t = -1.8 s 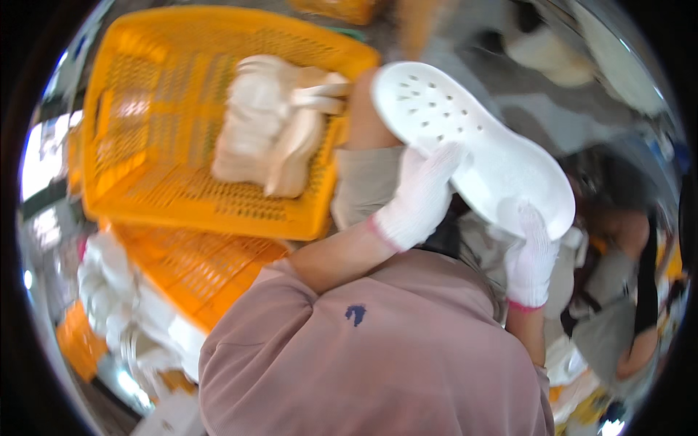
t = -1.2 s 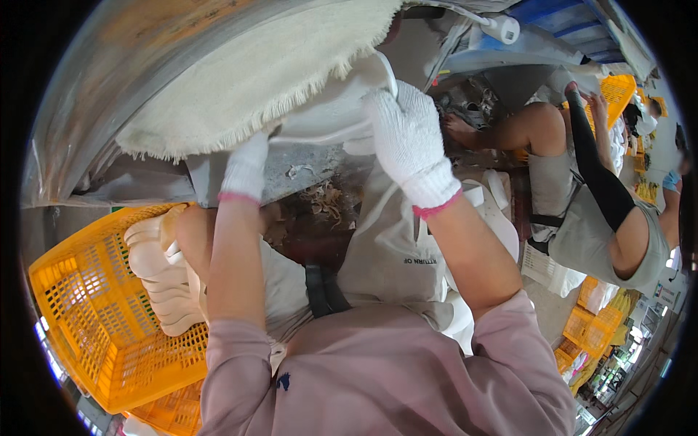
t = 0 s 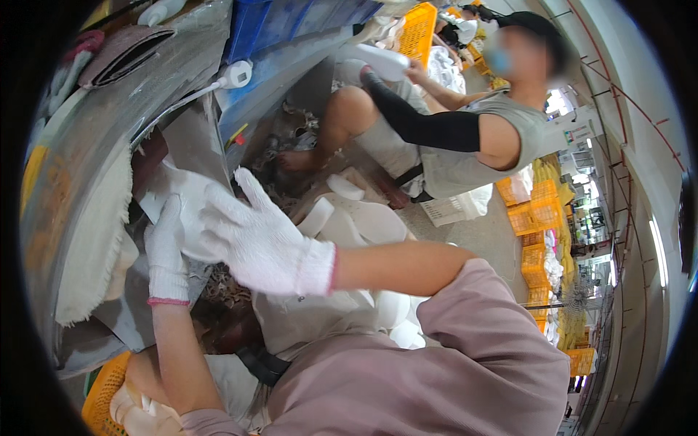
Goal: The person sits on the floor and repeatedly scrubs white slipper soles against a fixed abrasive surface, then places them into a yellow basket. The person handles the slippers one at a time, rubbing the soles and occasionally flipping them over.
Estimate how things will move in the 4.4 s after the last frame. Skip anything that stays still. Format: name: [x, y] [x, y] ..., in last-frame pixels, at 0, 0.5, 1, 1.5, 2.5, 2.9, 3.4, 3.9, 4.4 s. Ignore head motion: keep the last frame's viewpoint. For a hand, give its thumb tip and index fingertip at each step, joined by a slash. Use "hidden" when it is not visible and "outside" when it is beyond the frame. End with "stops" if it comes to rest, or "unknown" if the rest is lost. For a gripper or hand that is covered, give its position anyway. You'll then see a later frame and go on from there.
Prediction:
white slipper sole: [191, 207] [180, 275] [208, 298] [168, 272] [221, 282] [265, 286] [429, 275] hidden hidden
white slipper sole: [143, 392] [143, 392] [143, 392] [143, 392] hidden hidden hidden [145, 383] outside
left hand: [192, 197]/[199, 189] [130, 253]/[147, 232] [133, 244]/[166, 233] [131, 256]/[141, 223] [146, 261]/[156, 233] [169, 260]/[184, 240] [212, 281]/[211, 270] [152, 383]/[133, 383] outside
right hand: [224, 249]/[210, 229] [200, 305]/[177, 291] [177, 326]/[162, 292] [177, 312]/[156, 292] [241, 271]/[236, 251] [295, 301]/[292, 260] [429, 283]/[439, 275] [329, 230]/[317, 208] outside/[158, 435]

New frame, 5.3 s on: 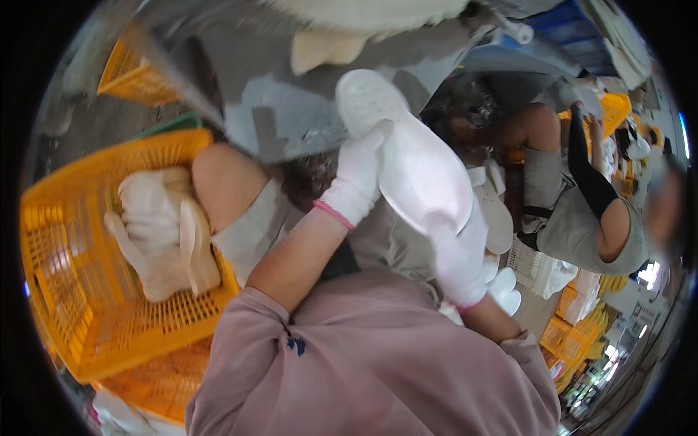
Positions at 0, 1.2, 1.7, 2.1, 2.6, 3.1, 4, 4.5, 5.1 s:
white slipper sole: [406, 155] [384, 55] [405, 75] [335, 107] [329, 124] [325, 88] [313, 81] [330, 125] [377, 142]
left hand: [387, 124]/[391, 120] [342, 57]/[334, 39] [383, 85]/[392, 88] [319, 64]/[344, 55] [315, 53]/[349, 58] [297, 60]/[329, 58] [308, 60]/[326, 58] [314, 85]/[353, 91] [308, 89]/[332, 73]
right hand: [444, 214]/[449, 178] [405, 49]/[419, 42] [412, 133]/[401, 114] [348, 139]/[345, 113] [323, 147]/[319, 112] [324, 128]/[345, 96] [334, 128]/[347, 120] [353, 175]/[358, 154] [418, 166]/[410, 154]

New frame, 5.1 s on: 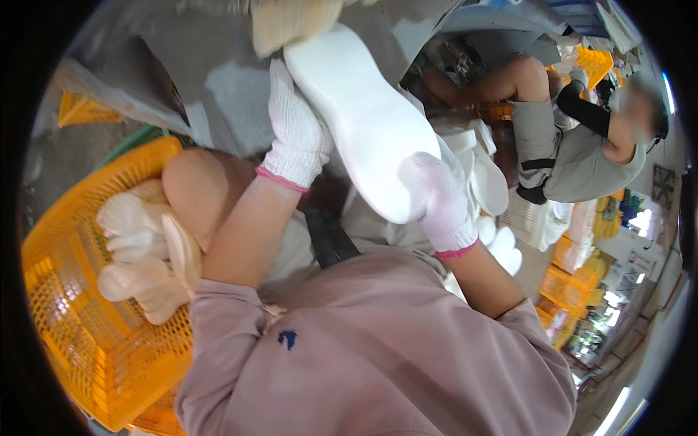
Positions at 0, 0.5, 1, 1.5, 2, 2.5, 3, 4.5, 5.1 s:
white slipper sole: [365, 122] [530, 216] [520, 212] hidden hidden hidden hidden hidden hidden
white slipper sole: [129, 216] hidden hidden hidden [126, 212] [293, 147] [410, 55] [335, 105] [313, 52]
left hand: [272, 69]/[297, 47] [336, 84]/[341, 94] [290, 109]/[287, 114] [216, 180]/[208, 166] [115, 202]/[112, 216] [384, 235]/[374, 207] [370, 20]/[387, 17] [288, 43]/[350, 45] [327, 55]/[314, 40]
right hand: [409, 139]/[398, 124] [537, 229]/[530, 229] [519, 212]/[518, 206] [503, 210]/[505, 206] [539, 167]/[540, 153] [312, 186]/[296, 143] [442, 103]/[442, 73] [353, 165]/[336, 123] [295, 81]/[298, 60]

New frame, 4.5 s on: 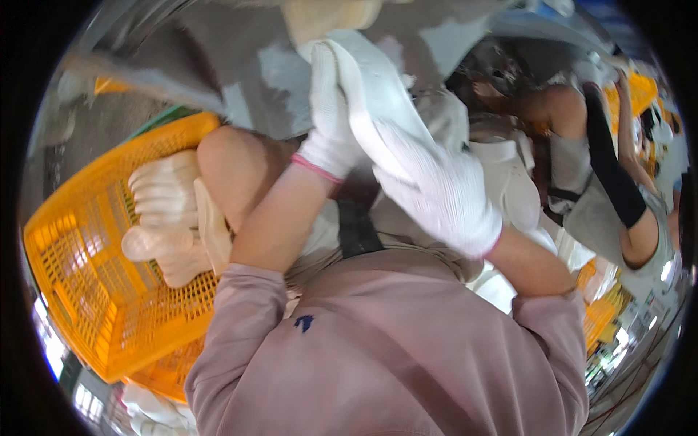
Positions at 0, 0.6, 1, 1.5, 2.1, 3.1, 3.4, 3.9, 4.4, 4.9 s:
white slipper sole: [376, 104] [356, 46] [359, 95] [353, 69] [379, 124] hidden hidden hidden hidden hidden
white slipper sole: [213, 227] [213, 227] [213, 227] [213, 227] [213, 227] [213, 227] [213, 227] [207, 218] [180, 251] [182, 216]
left hand: [333, 36]/[397, 43] [372, 51]/[361, 34] [286, 31]/[349, 26] [359, 56]/[353, 46] [322, 46]/[356, 44] [322, 155]/[319, 137] [186, 211]/[179, 210] [215, 221]/[214, 217] [200, 253]/[194, 246] [198, 236]/[172, 239]
right hand: [388, 167]/[375, 122] [337, 76]/[342, 55] [339, 148]/[337, 111] [323, 87]/[360, 56] [385, 166]/[387, 110] [530, 254]/[537, 249] [552, 202]/[563, 191] [279, 203]/[247, 172] [211, 242]/[190, 215] [237, 229]/[230, 218]

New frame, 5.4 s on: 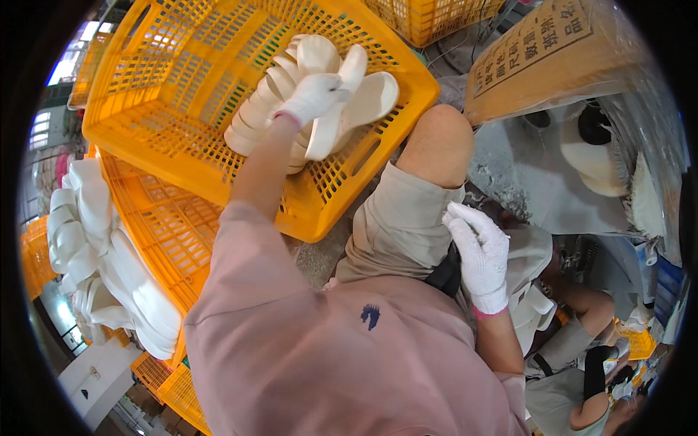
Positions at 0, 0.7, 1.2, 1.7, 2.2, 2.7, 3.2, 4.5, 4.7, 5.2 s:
white slipper sole: [336, 104] [543, 261] [573, 181] [595, 211] [582, 242] [556, 179] [528, 223] [544, 204] [536, 231] [559, 343]
left hand: [342, 97]/[336, 94] [555, 217]/[553, 216] [542, 152]/[529, 139] [580, 180]/[577, 177] [585, 206]/[585, 201] [543, 122]/[557, 148] [558, 152]/[562, 163] [545, 138]/[549, 147] [536, 146]/[549, 161] [546, 188]/[534, 191]
right hand: [452, 218]/[453, 198] [529, 321]/[543, 306] [597, 208]/[598, 204] [600, 236]/[617, 235] [578, 242]/[595, 224] [542, 211]/[560, 191] [542, 190]/[546, 180] [536, 205]/[539, 183] [535, 261]/[552, 240] [537, 352]/[538, 344]

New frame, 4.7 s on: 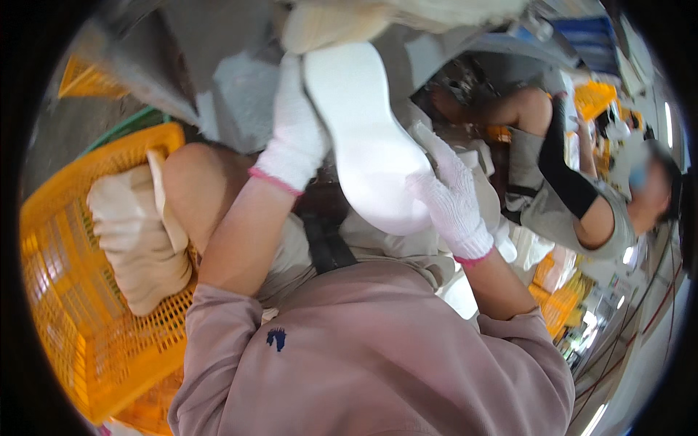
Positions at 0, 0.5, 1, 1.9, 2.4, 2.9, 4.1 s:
white slipper sole: [368, 136] [500, 186] [480, 195] stops
white slipper sole: [166, 202] [166, 202] [166, 202] [419, 147] [350, 57] [409, 43] [335, 73]
left hand: [295, 59]/[326, 53] [347, 79]/[346, 89] [130, 199]/[125, 191] [384, 144]/[378, 108] [324, 54]/[317, 53] [379, 23]/[378, 33] [306, 44]/[327, 43]
right hand: [394, 168]/[398, 123] [499, 220]/[495, 206] [464, 204]/[460, 202] [476, 181]/[476, 155] [424, 46]/[420, 38] [450, 48]/[460, 52] [331, 90]/[333, 63]

